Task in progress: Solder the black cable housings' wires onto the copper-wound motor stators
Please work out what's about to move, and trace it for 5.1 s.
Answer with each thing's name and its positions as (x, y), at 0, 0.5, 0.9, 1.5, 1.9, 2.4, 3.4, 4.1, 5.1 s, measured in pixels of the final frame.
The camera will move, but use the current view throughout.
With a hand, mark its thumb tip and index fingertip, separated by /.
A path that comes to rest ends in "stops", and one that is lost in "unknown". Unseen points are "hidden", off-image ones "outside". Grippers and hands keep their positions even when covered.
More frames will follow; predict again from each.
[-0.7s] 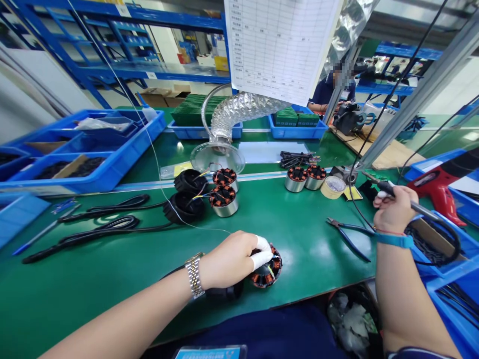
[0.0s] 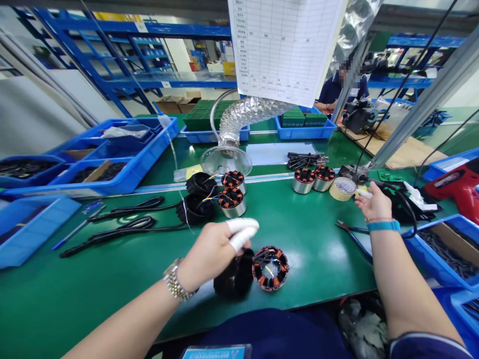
copper-wound motor stator: (270, 268) (267, 269) (257, 303) (263, 324) (267, 330) (260, 327) (260, 268) (258, 264) (271, 264)
black housing with cable: (234, 276) (232, 283) (210, 263) (190, 277) (186, 284) (183, 279) (223, 293) stops
thin solder wire: (174, 155) (162, 160) stops
left hand: (253, 232)/(258, 229) (255, 259)/(267, 240) (241, 233)/(244, 233) (231, 245)/(232, 250) (231, 247)/(227, 256) (226, 247)/(218, 260) (241, 275)/(248, 270) (243, 273)/(247, 271) (253, 257)/(251, 264)
right hand: (369, 186)/(366, 186) (262, 295)/(273, 242) (268, 262)/(250, 272) (276, 264)/(238, 301) (281, 263)/(238, 310) (274, 260)/(231, 311) (274, 289)/(274, 260) (269, 286)/(258, 282) (268, 246)/(267, 249)

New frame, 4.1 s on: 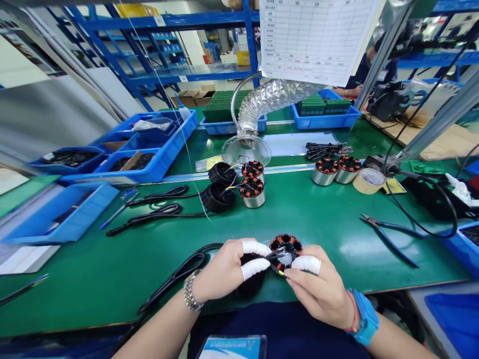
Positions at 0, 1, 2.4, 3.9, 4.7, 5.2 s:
copper-wound motor stator: (285, 253) (297, 254) (302, 238) stops
black housing with cable: (249, 281) (250, 279) (256, 268) (266, 272) (270, 274) (270, 272)
left hand: (270, 261)/(274, 259) (280, 246)/(277, 253) (275, 248)/(283, 234) (289, 250)/(295, 247) (289, 258)/(291, 259) (294, 254)/(297, 256)
right hand: (297, 275)/(288, 270) (293, 236)/(292, 239) (302, 237)/(295, 230) (303, 250)/(297, 246) (301, 275)/(289, 266) (308, 258)/(310, 273)

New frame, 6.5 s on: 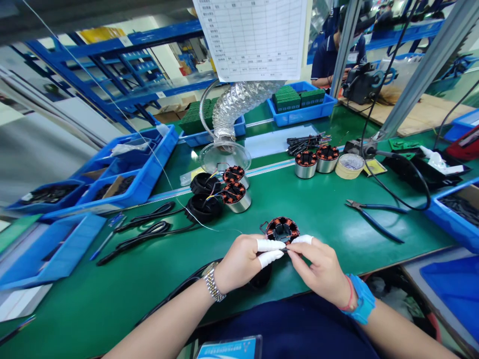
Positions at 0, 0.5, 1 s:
black housing with cable: (260, 274) (255, 273) (252, 266)
left hand: (280, 254)/(287, 246) (276, 260)/(285, 252) (209, 277)/(217, 248)
right hand: (295, 252)/(286, 250) (293, 251)/(288, 250) (298, 244)/(284, 231)

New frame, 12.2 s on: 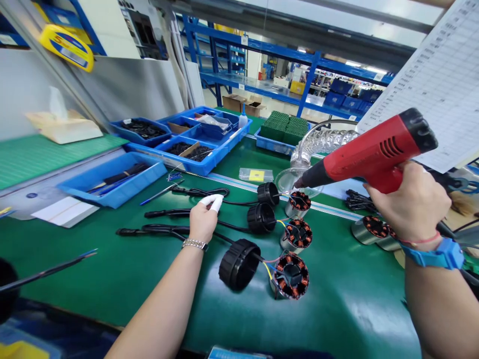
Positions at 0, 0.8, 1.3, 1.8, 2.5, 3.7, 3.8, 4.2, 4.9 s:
right hand: (370, 182)/(395, 173) (367, 177)/(394, 167) (368, 178)/(393, 169) (365, 176)/(393, 165) (384, 181)/(408, 173) (377, 180)/(401, 169) (377, 179)/(399, 169) (382, 184)/(398, 167) (380, 185)/(397, 169)

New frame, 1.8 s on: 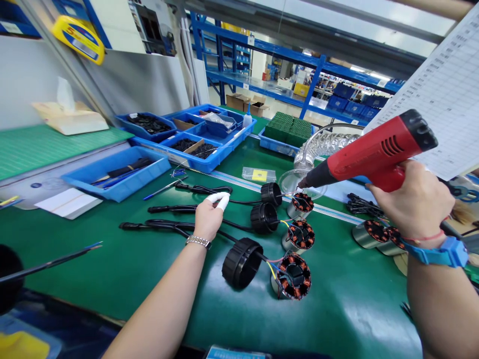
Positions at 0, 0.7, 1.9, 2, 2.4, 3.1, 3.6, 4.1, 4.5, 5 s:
red heat gun: (372, 153) (380, 159) (374, 159) (372, 158) (368, 163) (370, 162) (378, 160) (373, 157) (370, 156) (379, 165)
right hand: (371, 180)/(399, 171) (389, 186)/(413, 179) (383, 184)/(407, 175) (383, 184)/(405, 175) (387, 189)/(404, 173) (386, 189)/(404, 175) (393, 189)/(413, 176) (389, 187)/(408, 173) (386, 186)/(404, 171) (393, 195)/(416, 180)

